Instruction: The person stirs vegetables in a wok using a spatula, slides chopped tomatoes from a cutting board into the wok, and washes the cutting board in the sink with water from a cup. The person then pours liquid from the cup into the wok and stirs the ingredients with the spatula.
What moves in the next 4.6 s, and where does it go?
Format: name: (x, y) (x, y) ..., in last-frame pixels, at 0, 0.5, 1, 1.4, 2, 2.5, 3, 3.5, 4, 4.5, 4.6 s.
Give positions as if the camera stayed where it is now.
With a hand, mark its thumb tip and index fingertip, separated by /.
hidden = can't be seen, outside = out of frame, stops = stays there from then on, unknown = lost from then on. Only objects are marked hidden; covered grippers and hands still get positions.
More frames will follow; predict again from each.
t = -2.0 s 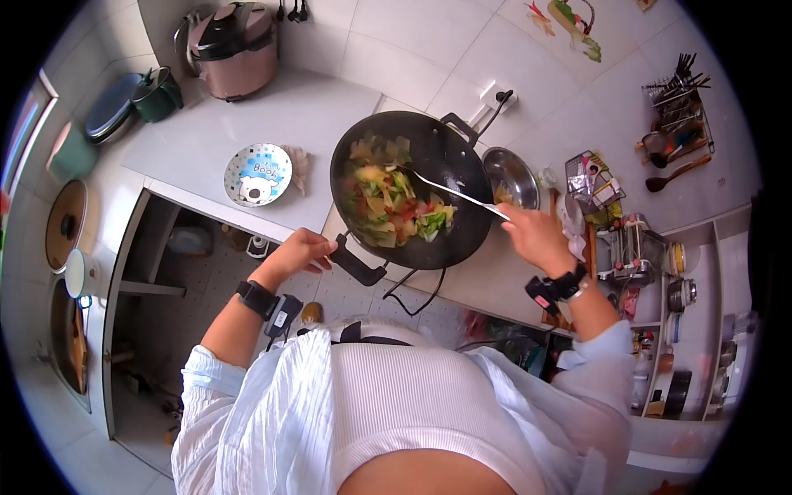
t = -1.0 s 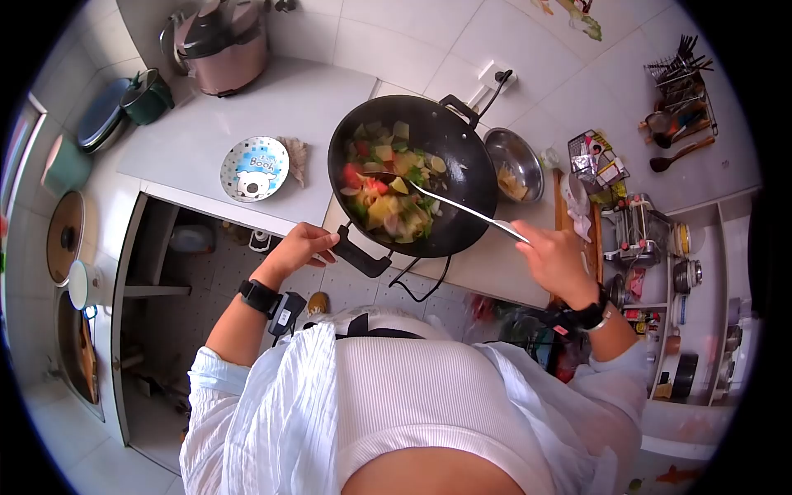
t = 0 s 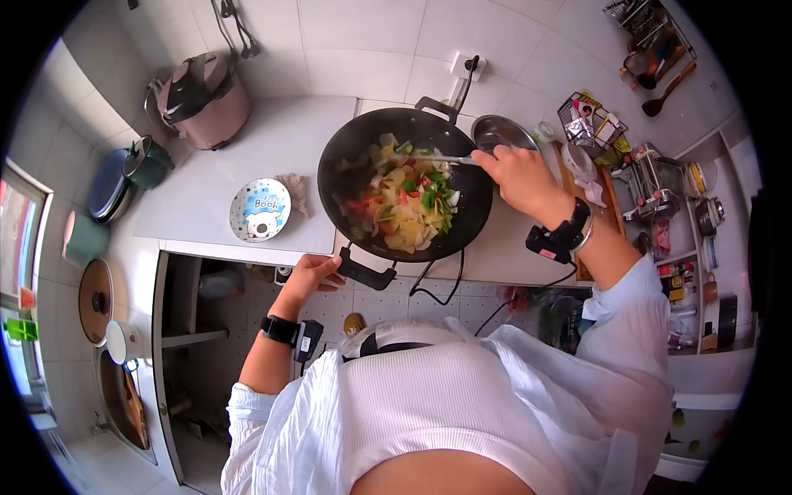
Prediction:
long metal spatula: (428, 158) (423, 181) (408, 176) (447, 199) (433, 206) (425, 210) (425, 210) (425, 210) hidden hidden hidden
white enamel mug with blue rim: (124, 342) (124, 342) (124, 342) (124, 342) (124, 342) (124, 342) (124, 342) (120, 343) (94, 380) (111, 424) (112, 422)
left hand: (340, 256)/(344, 270) (338, 257)/(340, 269) (337, 257)/(340, 270) (339, 257)/(341, 269) (339, 257)/(341, 267) (299, 280)/(302, 284) (178, 356)/(183, 357) (122, 355)/(136, 361) (105, 398)/(111, 399) (117, 428)/(126, 429) (119, 427)/(127, 427)
right hand: (492, 169)/(478, 157) (485, 191)/(470, 180) (482, 184)/(461, 176) (541, 203)/(528, 188) (546, 199)/(529, 189) (489, 256)/(489, 235) (457, 312)/(456, 313) (339, 318)/(337, 317) (162, 297)/(161, 297) (87, 419)/(91, 418) (85, 427)/(91, 425)

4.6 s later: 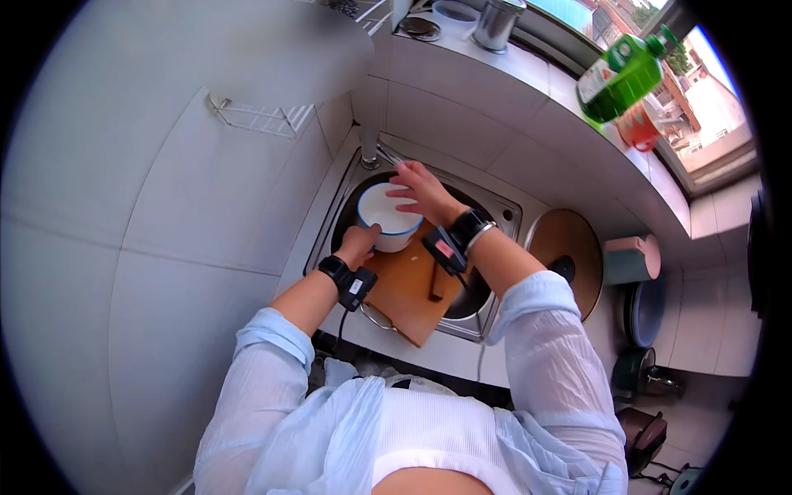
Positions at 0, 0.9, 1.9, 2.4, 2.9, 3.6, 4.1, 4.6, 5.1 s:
white enamel mug with blue rim: (390, 215) (405, 212) (425, 221) (396, 218) (404, 203) (468, 264) (557, 489) outside outside
left hand: (378, 225)/(374, 235) (393, 236)/(385, 248) (388, 246)/(380, 241) (385, 232)/(382, 242) (393, 219)/(389, 229) (429, 263)/(429, 252) (556, 459)/(546, 454) outside outside
right hand: (398, 165)/(394, 170) (438, 210)/(418, 177) (451, 246)/(456, 216) (388, 182)/(388, 156) (409, 172)/(385, 128) (537, 358)/(541, 331) outside outside outside

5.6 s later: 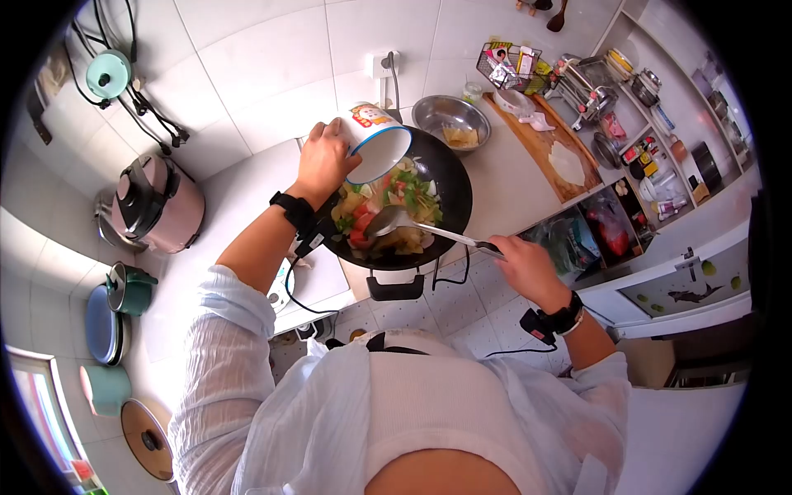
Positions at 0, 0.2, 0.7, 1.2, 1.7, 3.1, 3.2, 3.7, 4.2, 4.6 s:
long metal spatula: (436, 230) (450, 226) (432, 219) (455, 151) (401, 181) (405, 218) (404, 217) (461, 169) (408, 188) (461, 178)
white enamel mug with blue rim: (374, 141) (373, 137) (347, 144) (207, 236) (191, 315) (184, 303) stops
left hand: (354, 157)/(342, 151) (354, 160)/(343, 150) (325, 155)/(314, 162) (194, 270)/(198, 270) (189, 335)/(200, 338) (320, 237)/(322, 244) stops
right hand: (501, 261)/(496, 243) (519, 254)/(512, 232) (495, 224)/(491, 223) (500, 151)/(510, 154) (455, 194)/(452, 182) (485, 222)/(475, 203) (464, 217)/(459, 205) (506, 151)/(514, 154) (469, 197)/(463, 182) (503, 151)/(505, 150)

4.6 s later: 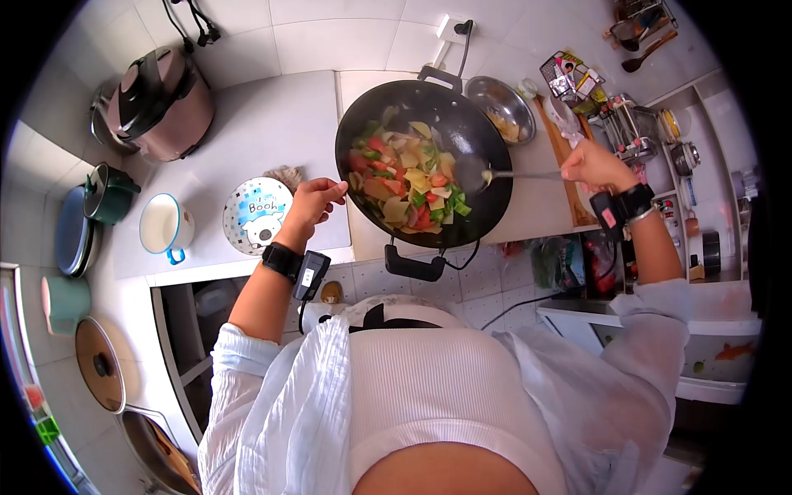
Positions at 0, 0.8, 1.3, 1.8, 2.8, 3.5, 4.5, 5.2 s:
long metal spatula: (514, 174) (462, 196) (462, 157) (456, 126) (440, 122) (443, 95) (451, 163) (482, 170)
right hand: (564, 167)/(564, 166) (540, 237)/(537, 216) (522, 171)/(523, 159) (491, 138)/(492, 139) (487, 130)/(490, 132) (513, 98)/(498, 94) (519, 145)/(512, 138) (537, 145)/(528, 137)

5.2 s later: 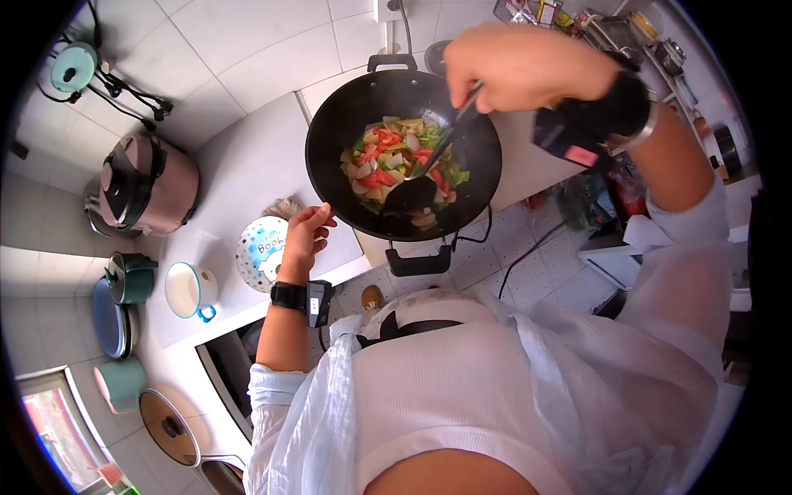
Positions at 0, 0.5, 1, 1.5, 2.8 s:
long metal spatula: (438, 151) (476, 148) (484, 142) (478, 120) (434, 137)
right hand: (489, 100)/(475, 96) (546, 100)/(531, 95) (565, 116)/(538, 111) (557, 102)/(539, 94) (545, 168)/(515, 147)

